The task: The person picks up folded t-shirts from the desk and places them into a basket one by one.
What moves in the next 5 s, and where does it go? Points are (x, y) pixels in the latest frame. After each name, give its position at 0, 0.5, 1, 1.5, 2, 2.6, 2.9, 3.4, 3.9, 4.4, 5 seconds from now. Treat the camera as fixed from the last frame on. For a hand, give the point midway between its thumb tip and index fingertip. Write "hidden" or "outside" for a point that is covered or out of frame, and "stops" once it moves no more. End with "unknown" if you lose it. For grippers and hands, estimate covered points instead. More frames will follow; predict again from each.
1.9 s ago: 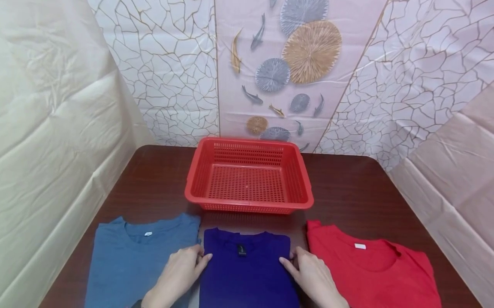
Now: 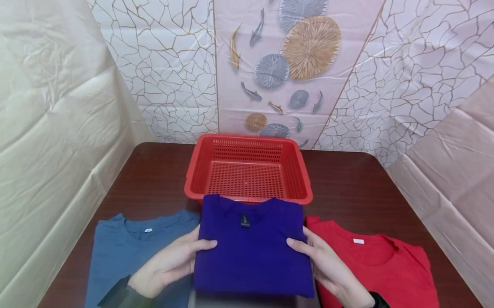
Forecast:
dark purple folded t-shirt: (253, 246) (255, 203) (257, 170) (253, 169) (248, 177) stops
left hand: (222, 229) (226, 189) (231, 161) (232, 161) (229, 167) (235, 189) (235, 186) (234, 176) (190, 219) (106, 243) (106, 248)
right hand: (292, 230) (292, 190) (288, 163) (283, 164) (279, 169) (270, 193) (268, 192) (260, 183) (211, 232) (204, 237) (190, 235)

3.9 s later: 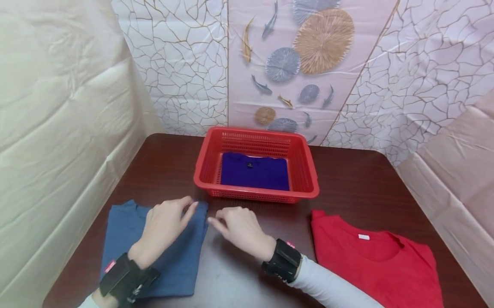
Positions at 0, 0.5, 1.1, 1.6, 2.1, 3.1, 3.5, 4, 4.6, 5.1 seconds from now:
steel blue folded t-shirt: (157, 254) (157, 254) (156, 242) (151, 240) (145, 231) (215, 189) (238, 171) (254, 160) (254, 168) (253, 169)
left hand: (200, 208) (119, 228) (119, 233) (127, 230) (113, 222) (186, 170) (213, 151) (232, 141) (231, 152) (245, 173)
right hand: (219, 222) (212, 226) (199, 223) (193, 221) (192, 208) (260, 171) (280, 157) (291, 150) (290, 162) (273, 179)

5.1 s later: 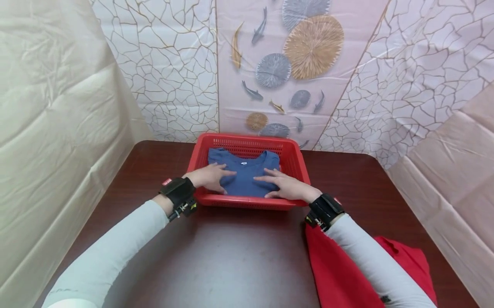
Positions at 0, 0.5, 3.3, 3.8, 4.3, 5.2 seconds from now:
red folded t-shirt: hidden hidden (369, 276) (370, 256) (342, 221) (274, 173)
left hand: (237, 180) (235, 189) (331, 238) (327, 215) (300, 184) (240, 154)

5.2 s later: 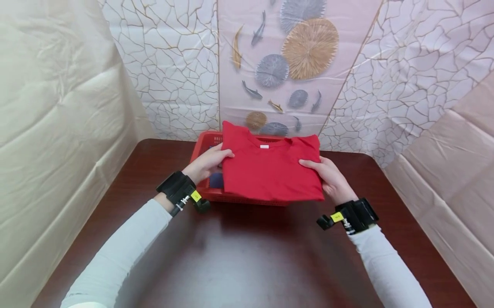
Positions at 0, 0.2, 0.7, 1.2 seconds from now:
red folded t-shirt: (272, 168) (260, 164) (250, 169) (248, 172)
left hand: (240, 150) (231, 148) (225, 150) (215, 148)
right hand: (306, 157) (295, 154) (288, 156) (283, 163)

